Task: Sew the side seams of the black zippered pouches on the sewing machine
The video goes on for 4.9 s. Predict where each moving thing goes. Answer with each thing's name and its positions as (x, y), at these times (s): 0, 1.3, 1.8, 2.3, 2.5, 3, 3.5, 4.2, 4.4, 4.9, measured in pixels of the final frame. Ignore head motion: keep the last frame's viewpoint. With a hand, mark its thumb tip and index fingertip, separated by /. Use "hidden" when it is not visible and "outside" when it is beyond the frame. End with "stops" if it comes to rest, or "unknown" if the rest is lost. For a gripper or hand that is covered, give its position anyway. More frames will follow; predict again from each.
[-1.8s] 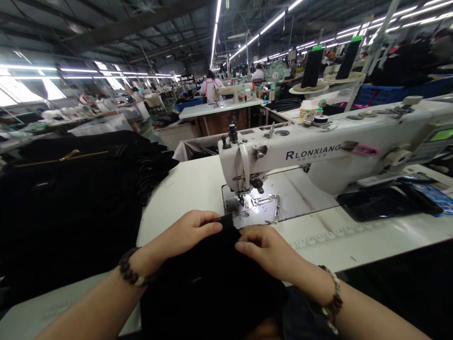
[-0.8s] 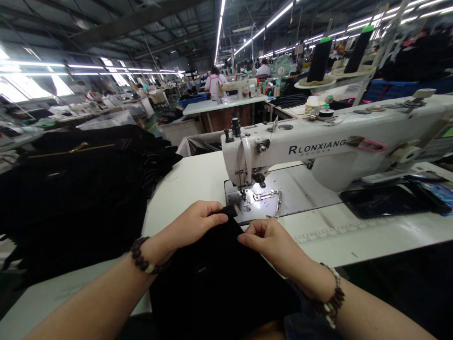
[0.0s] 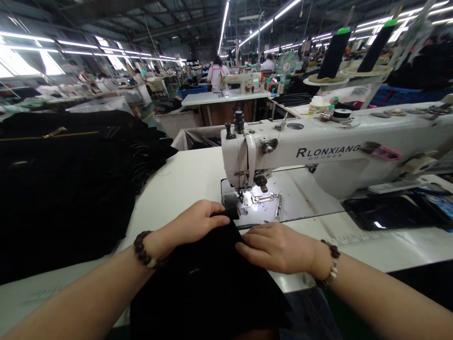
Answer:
black zippered pouch: (207, 279) (217, 235) (217, 232) (213, 233) (210, 232) (203, 223) (202, 215) (203, 210) stops
left hand: (231, 221)/(225, 229) (234, 189)/(237, 189) (233, 188)/(237, 191) (234, 189)/(238, 189) (231, 196)/(238, 193) (233, 213)/(241, 212) (236, 206)/(242, 205) (237, 246)/(241, 225) (227, 217)/(235, 214) (226, 203)/(221, 217)
right hand: (250, 253)/(240, 253) (247, 218)/(251, 224) (245, 218)/(248, 225) (246, 222)/(246, 226) (247, 224)/(246, 227) (247, 223)/(247, 227) (250, 214)/(246, 218) (250, 206)/(257, 203) (248, 211)/(256, 206) (253, 260)/(247, 244)

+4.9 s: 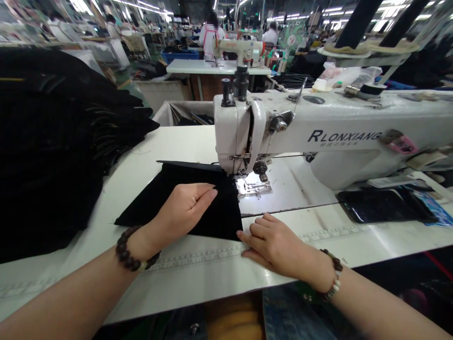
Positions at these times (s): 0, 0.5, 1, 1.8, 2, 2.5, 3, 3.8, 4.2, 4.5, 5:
black zippered pouch: (190, 198) (188, 198) (187, 199) (188, 201) (187, 202) (188, 201) (189, 201) (187, 200) (189, 183) (189, 173) (187, 164)
left hand: (216, 191)/(209, 208) (229, 234)/(238, 228) (232, 237)/(239, 233) (233, 235)/(238, 233) (234, 236)/(239, 233) (231, 232)/(238, 230) (235, 236)/(241, 235) (230, 241)/(238, 237) (226, 215)/(234, 212) (228, 197)/(233, 197) (226, 184)/(230, 186)
right hand: (243, 254)/(237, 235) (240, 255)/(248, 249) (241, 257)/(247, 250) (249, 240)/(243, 234) (248, 241)/(243, 236) (247, 251)/(246, 244) (243, 251)/(250, 251) (248, 253)/(243, 243) (240, 228)/(241, 220) (238, 209)/(239, 204) (237, 205)/(239, 202)

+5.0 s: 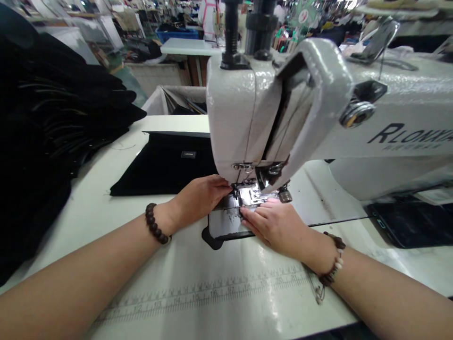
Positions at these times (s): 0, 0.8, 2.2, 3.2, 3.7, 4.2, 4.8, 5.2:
black zippered pouch: (177, 165) (159, 277) (201, 331) outside (196, 339) outside outside outside
left hand: (227, 192)/(233, 193) (215, 214)/(227, 206) outside outside outside unknown
right hand: (242, 221)/(244, 215) (250, 224)/(253, 226) outside outside outside outside outside outside

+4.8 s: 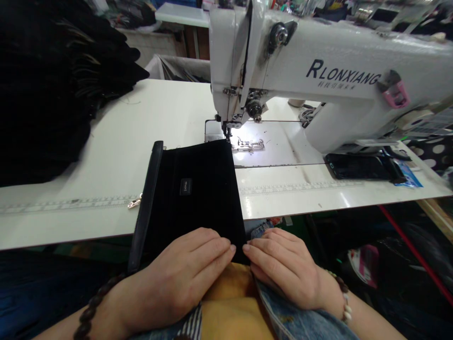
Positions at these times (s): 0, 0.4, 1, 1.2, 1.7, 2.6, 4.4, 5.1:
black zippered pouch: (194, 200) (192, 199) (193, 183) (193, 171) (194, 146) (191, 117) (180, 190) (180, 191)
left hand: (219, 268)/(234, 255) (217, 268)/(235, 254) (220, 235)/(233, 236) (220, 217)/(229, 221) (219, 174)/(224, 185) (217, 146)/(221, 150) (225, 169)/(226, 151) (225, 169)/(227, 151)
right hand: (254, 263)/(243, 250) (254, 263)/(244, 261) (248, 235)/(252, 255) (243, 217)/(242, 230) (234, 187)/(236, 196) (233, 156)/(228, 155) unknown

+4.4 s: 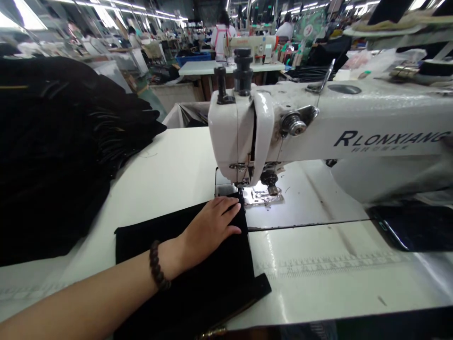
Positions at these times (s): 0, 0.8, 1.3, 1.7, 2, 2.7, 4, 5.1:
black zippered pouch: (188, 269) (188, 271) (186, 275) (176, 269) (175, 273) (178, 266) (191, 186) (191, 189)
left hand: (240, 232)/(240, 208) (241, 232)/(241, 209) (240, 235)/(243, 218) (241, 311)/(243, 272) (222, 303)/(238, 262) (232, 314)/(250, 281) (228, 204)/(239, 202) (223, 213)/(238, 202)

